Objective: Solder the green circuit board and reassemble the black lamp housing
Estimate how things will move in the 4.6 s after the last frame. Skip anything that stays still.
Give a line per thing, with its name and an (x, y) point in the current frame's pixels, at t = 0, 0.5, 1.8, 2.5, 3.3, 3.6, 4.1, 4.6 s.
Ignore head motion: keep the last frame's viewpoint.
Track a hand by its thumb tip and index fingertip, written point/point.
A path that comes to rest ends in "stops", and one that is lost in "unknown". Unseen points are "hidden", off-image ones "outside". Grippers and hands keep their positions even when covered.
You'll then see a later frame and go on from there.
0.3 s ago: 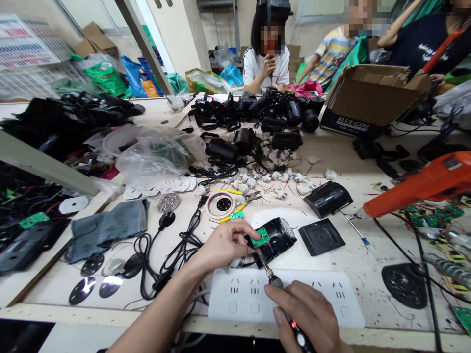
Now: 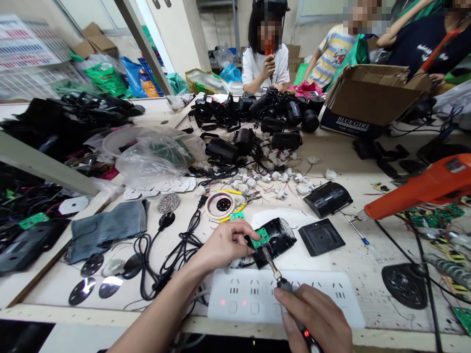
soldering iron: (287, 294) (289, 296) (297, 295) (285, 262) (292, 298) (289, 295) (287, 293) (286, 292)
right hand: (293, 309)/(278, 294) (294, 309)/(277, 293) (292, 303)/(279, 289) (274, 250)/(265, 233) (295, 315)/(281, 309) (285, 307)/(273, 299) (282, 305)/(271, 295) (281, 306)/(269, 295)

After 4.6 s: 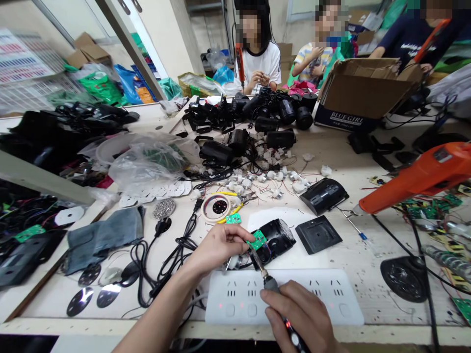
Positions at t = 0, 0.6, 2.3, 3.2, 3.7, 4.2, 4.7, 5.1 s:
soldering iron: (275, 294) hidden outside stops
black lamp housing: (274, 241) (274, 241) (274, 241) (274, 241) (274, 241) (274, 241) (264, 252) (269, 244)
small motor with black disc: hidden hidden (237, 259) (224, 259) (246, 250) (256, 248) (273, 231) (278, 238)
left hand: (251, 250)/(254, 244) (250, 249)/(253, 243) (248, 248)/(253, 240) (229, 231)/(239, 235) (235, 251)/(242, 233) (249, 265)/(250, 234) (256, 250)/(260, 220) (258, 253)/(266, 228)

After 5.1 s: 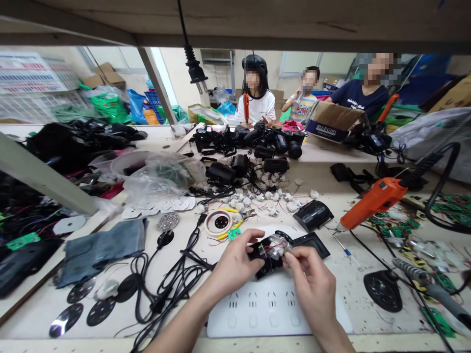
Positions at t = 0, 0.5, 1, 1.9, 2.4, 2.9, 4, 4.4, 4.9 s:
green circuit board: (258, 251) (259, 256) (255, 266) (248, 264) (247, 268) (247, 267) (251, 255) (247, 264) (247, 268)
black lamp housing: (269, 255) (272, 255) (267, 258) (256, 259) (254, 260) (255, 259) (257, 252) (254, 257) (255, 258)
small motor with black disc: (277, 248) (280, 249) (273, 254) (265, 252) (263, 254) (263, 254) (266, 246) (263, 251) (263, 253)
left hand: (259, 263)/(266, 240) (266, 261)/(263, 253) (262, 291)/(259, 265) (260, 280)/(253, 263) (259, 281)/(251, 266) (260, 280)/(250, 263) (261, 271)/(251, 255) (258, 278)/(249, 260) (258, 278)/(249, 262)
right hand: (292, 254)/(290, 258) (292, 254)/(292, 263) (284, 256)/(281, 254) (278, 252)/(276, 256) (274, 253)/(272, 259) (273, 253)/(272, 257) (276, 242)/(277, 246) (272, 250)/(272, 254) (273, 253)/(271, 258)

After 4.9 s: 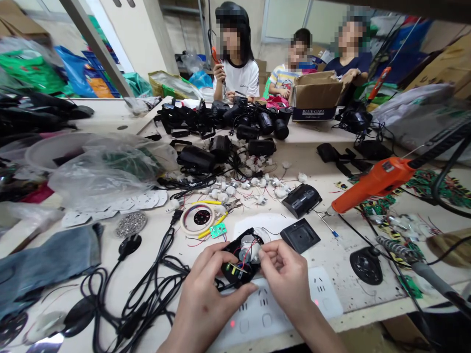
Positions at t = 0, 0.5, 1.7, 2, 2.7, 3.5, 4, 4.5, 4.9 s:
green circuit board: (235, 271) (235, 275) (239, 269) (245, 264) (245, 262) (245, 261) stops
black lamp housing: (243, 260) (242, 261) (242, 259) (245, 258) (245, 257) (245, 254) stops
left hand: (247, 280)/(236, 265) (249, 284)/(237, 266) (255, 278)/(240, 260) (254, 276)/(238, 247) (254, 273)/(234, 232) (259, 271)/(238, 233) (263, 273)/(248, 236) (266, 272)/(247, 233) (262, 273)/(252, 234)
right hand: (263, 251)/(261, 255) (262, 253)/(261, 258) (261, 250)/(261, 261) (264, 249)/(262, 255) (266, 250)/(256, 242) (265, 249)/(253, 245) (266, 249)/(256, 247) (264, 246)/(255, 247) (266, 247)/(252, 243)

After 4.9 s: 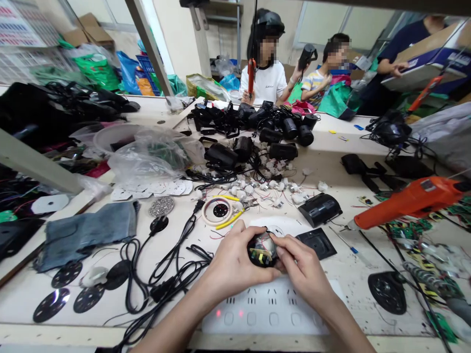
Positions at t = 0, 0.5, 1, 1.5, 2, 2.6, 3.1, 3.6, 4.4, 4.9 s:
black lamp housing: (262, 250) (266, 253) (268, 250) (259, 253) (260, 249) (264, 244) (269, 243) (266, 231) (185, 218) (223, 261)
small motor with black disc: (266, 243) (267, 245) (271, 244) (266, 248) (265, 243) (268, 244) (270, 240) (265, 233) (185, 222) (220, 263)
left hand: (275, 272)/(267, 233) (278, 276)/(265, 227) (281, 270)/(271, 229) (272, 272)/(263, 234) (270, 266)/(260, 228) (261, 270)/(254, 228) (271, 267)/(262, 228) (264, 244)/(260, 223) (195, 236)/(196, 220) (226, 276)/(234, 246)
right hand: (281, 248)/(267, 242) (286, 251)/(270, 244) (286, 248)/(273, 240) (282, 254)/(269, 250) (284, 254)/(273, 246) (273, 258)/(267, 263) (273, 250)/(267, 249) (286, 247)/(282, 243) (231, 251)/(230, 247) (238, 262)/(213, 248)

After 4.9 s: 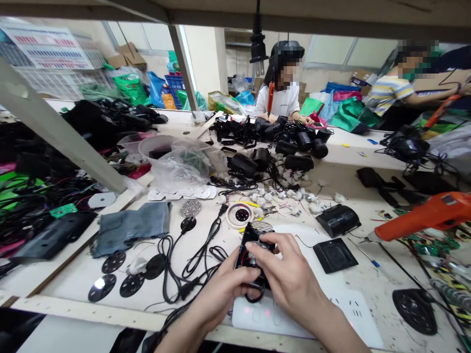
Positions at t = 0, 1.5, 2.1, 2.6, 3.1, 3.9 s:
green circuit board: hidden (253, 277) (219, 247) (161, 312) hidden outside
black lamp housing: (255, 258) (259, 254) (224, 224) (177, 264) outside outside
small motor with black disc: (252, 259) hidden (224, 225) (176, 262) outside outside
left hand: (258, 271)/(260, 246) (252, 248)/(259, 241) (219, 224)/(227, 220) unknown
right hand: (269, 259)/(248, 244) (274, 266)/(253, 254) (319, 263)/(310, 260) (321, 284)/(311, 281) (330, 327)/(317, 327) (286, 345)/(274, 334)

